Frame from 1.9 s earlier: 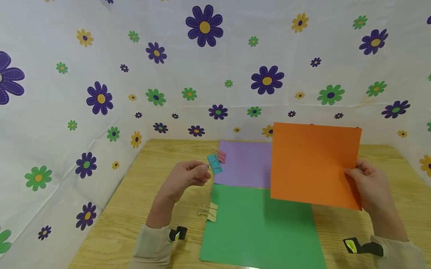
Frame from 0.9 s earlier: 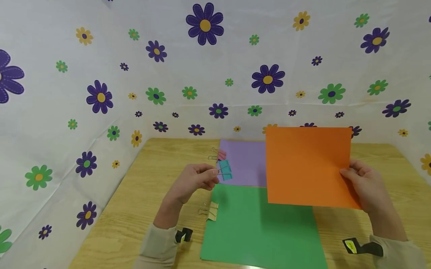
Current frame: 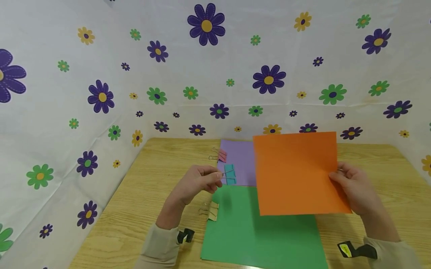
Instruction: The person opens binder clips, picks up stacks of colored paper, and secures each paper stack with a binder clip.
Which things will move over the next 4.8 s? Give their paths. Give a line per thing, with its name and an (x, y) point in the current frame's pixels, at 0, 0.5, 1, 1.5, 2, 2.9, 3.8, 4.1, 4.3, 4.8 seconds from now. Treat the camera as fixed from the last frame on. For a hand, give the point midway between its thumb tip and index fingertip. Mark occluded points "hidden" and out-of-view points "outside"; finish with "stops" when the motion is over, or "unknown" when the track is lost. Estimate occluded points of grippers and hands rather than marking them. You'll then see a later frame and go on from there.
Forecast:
orange paper stack: (300, 174) (290, 178) (288, 179) (289, 176) (288, 177) (285, 178) (286, 179) (285, 180) (284, 181) (278, 182)
right hand: (313, 166) (304, 168) stops

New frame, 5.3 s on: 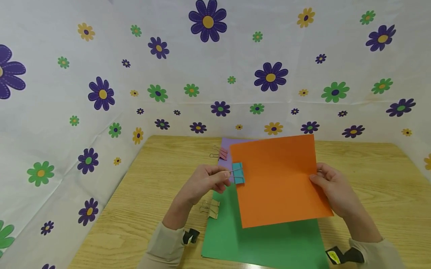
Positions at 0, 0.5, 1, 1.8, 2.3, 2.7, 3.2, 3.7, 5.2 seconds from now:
orange paper stack: (280, 181) (287, 175) (289, 175) (280, 180) (279, 180) (275, 180) (274, 179) (276, 180) hidden
right hand: (295, 170) (303, 166) (302, 166) (295, 169) stops

